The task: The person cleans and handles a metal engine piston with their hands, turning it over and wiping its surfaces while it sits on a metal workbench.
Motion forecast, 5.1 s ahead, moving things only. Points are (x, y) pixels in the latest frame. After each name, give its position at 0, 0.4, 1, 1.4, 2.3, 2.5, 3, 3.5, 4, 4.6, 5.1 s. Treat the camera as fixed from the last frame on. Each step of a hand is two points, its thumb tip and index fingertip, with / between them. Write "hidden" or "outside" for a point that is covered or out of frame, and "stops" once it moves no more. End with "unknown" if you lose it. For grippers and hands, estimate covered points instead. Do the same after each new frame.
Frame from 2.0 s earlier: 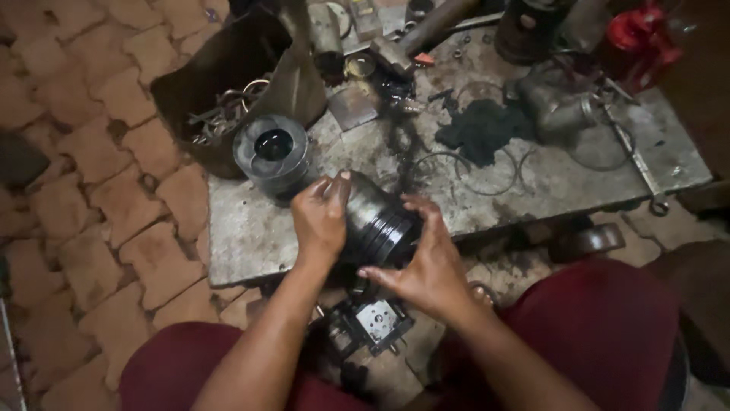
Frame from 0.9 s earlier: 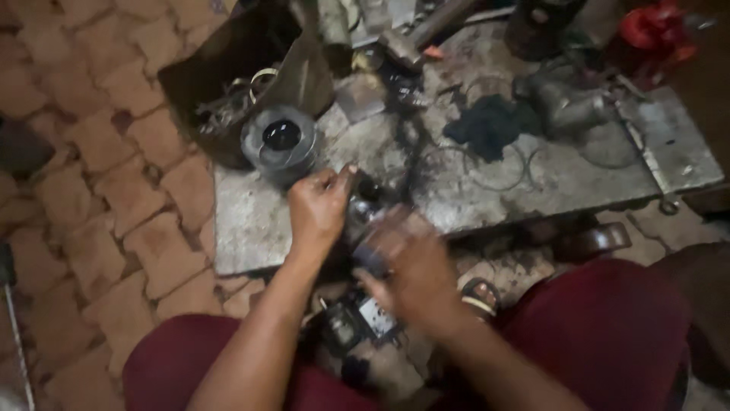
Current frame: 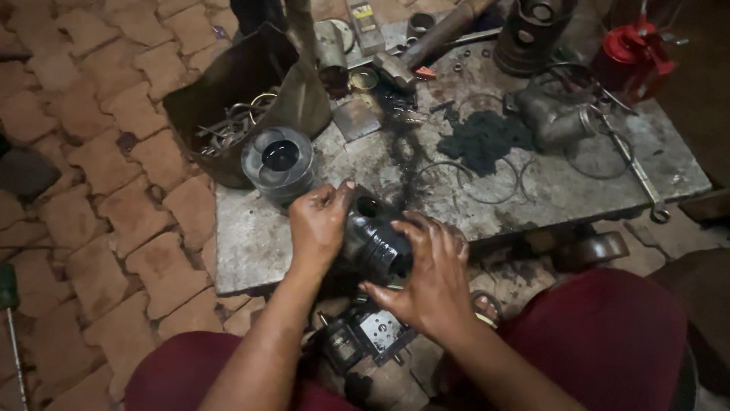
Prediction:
dark oily metal piston: (373, 236) (372, 237) (370, 233) (369, 234) (365, 225) (365, 225) (375, 224) (369, 221) (374, 230) (373, 226) (369, 226)
left hand: (349, 185)/(338, 212) (346, 187)/(340, 208) (349, 186)/(338, 210) (347, 186)/(337, 211) (337, 186)/(334, 207) stops
right hand: (367, 289)/(404, 220) (369, 293)/(410, 213) (392, 261)/(398, 235) (402, 241)/(393, 232) (389, 253)/(380, 235) (393, 245)/(390, 228) (417, 224)/(413, 214) (395, 257)/(387, 242) (413, 233)/(409, 224) (406, 246)/(404, 237) (391, 252)/(387, 239)

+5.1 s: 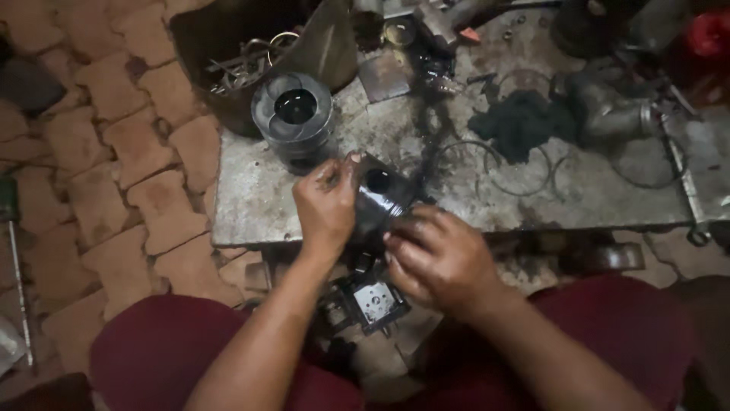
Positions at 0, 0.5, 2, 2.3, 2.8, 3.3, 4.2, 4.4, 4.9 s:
right hand: (401, 237)/(399, 223) (405, 217)/(399, 202) (399, 224)/(402, 214) (402, 226)/(402, 213) (409, 218)/(413, 210) (394, 242)/(396, 229) (390, 232)/(390, 217) (410, 201)/(414, 192) (396, 235)/(395, 224)

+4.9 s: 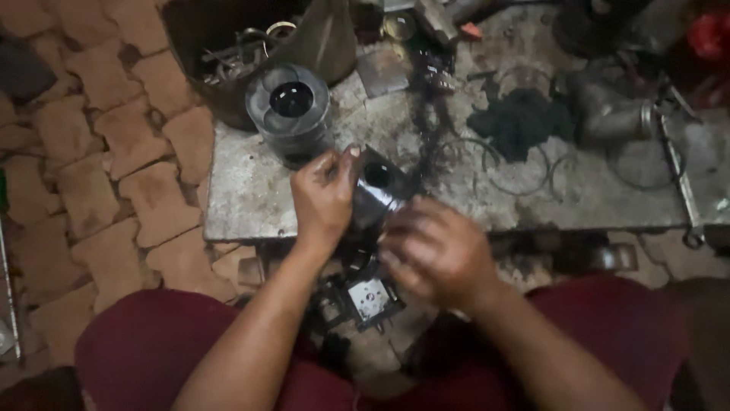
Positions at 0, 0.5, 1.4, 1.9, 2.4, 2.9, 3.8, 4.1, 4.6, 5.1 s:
dark oily metal piston: (380, 195) (380, 201) (382, 198) (382, 197) (382, 198) (380, 197) (347, 194) (355, 184) (354, 193) (379, 199)
left hand: (349, 152)/(345, 172) (347, 153)/(349, 167) (351, 150)/(351, 169) (349, 153)/(354, 165) (351, 152)/(352, 170) (353, 152)/(350, 171) (317, 136)/(346, 160) (311, 130)/(340, 161) (314, 133)/(343, 154) (325, 135)/(344, 157)
right hand: (393, 238)/(393, 227) (403, 210)/(407, 202) (417, 216)/(423, 199) (415, 219)/(422, 196) (407, 221)/(413, 207) (395, 219)/(399, 206) (349, 213)/(333, 162) (357, 245)/(334, 185) (363, 247)/(350, 178) (389, 227)/(405, 160)

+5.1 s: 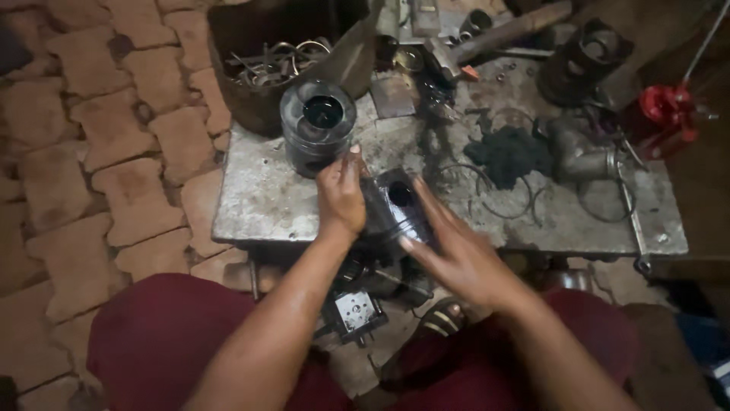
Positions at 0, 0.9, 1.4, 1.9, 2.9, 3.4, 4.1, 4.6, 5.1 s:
dark oily metal piston: (397, 213) (400, 216) (389, 213) (388, 225) (391, 212) (385, 209) (375, 205) (393, 209) (398, 211)
left hand: (354, 151)/(364, 173) (370, 159)/(366, 187) (372, 161)/(367, 166) (364, 161)/(365, 182) (377, 156)/(359, 189) (358, 163)/(362, 180) (355, 166)/(353, 188) (379, 162)/(371, 177) (365, 162)/(369, 176)
right hand: (409, 238)/(424, 180) (393, 256)/(422, 174) (382, 298)/(413, 225) (371, 283)/(402, 192) (386, 294)/(411, 235) (375, 260)/(421, 180) (363, 250)/(414, 180) (368, 302)/(400, 237) (368, 284)/(436, 192)

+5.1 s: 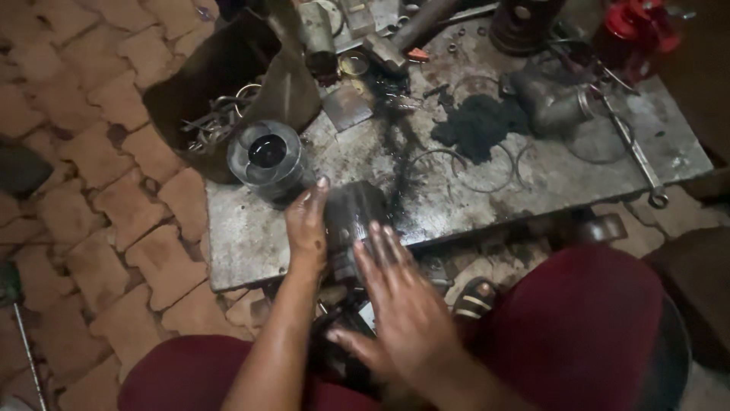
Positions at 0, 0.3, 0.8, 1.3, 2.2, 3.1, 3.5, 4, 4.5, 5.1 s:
dark oily metal piston: (351, 226) (343, 220) (346, 225) (333, 227) (352, 229) (346, 232) (346, 231) (348, 225) (343, 227) (352, 222)
left hand: (320, 185)/(332, 196) (321, 183)/(331, 188) (327, 176)/(330, 201) (322, 174)/(326, 193) (338, 183)/(331, 188) (333, 185)/(332, 198) (331, 185)/(334, 194) (335, 178)/(330, 191) (331, 175)/(332, 189) (325, 177)/(335, 179)
right hand: (313, 312)/(357, 204) (344, 260)/(369, 195) (345, 304)/(356, 235) (301, 285)/(335, 191) (365, 268)/(368, 224) (332, 239)/(367, 175) (335, 233)/(369, 172) (329, 241)/(368, 172) (333, 257)/(360, 191) (324, 286)/(356, 203)

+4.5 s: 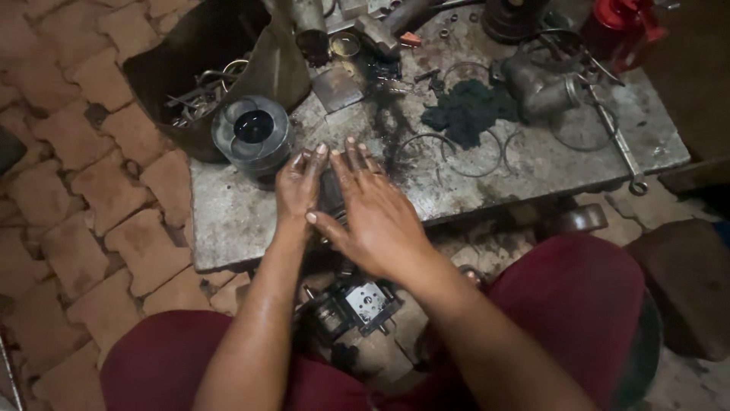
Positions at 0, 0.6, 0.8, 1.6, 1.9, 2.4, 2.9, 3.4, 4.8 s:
dark oily metal piston: (333, 201) (343, 196) (334, 197) (348, 201) (342, 197) (343, 190) (348, 188) (343, 184) (349, 189)
left hand: (322, 150)/(323, 164) (316, 152)/(326, 155) (313, 151)/(322, 150) (348, 155)/(334, 152) (331, 153)/(329, 160) (321, 157)/(324, 160) (320, 159)/(322, 153) (325, 154)/(326, 149) (337, 149)/(335, 142)
right hand: (323, 228)/(351, 163) (313, 255)/(347, 173) (304, 207)/(340, 138) (337, 279)/(371, 203) (319, 233)/(361, 153) (313, 260)/(356, 171) (341, 282)/(372, 209) (322, 200)/(362, 134) (336, 192)/(378, 136)

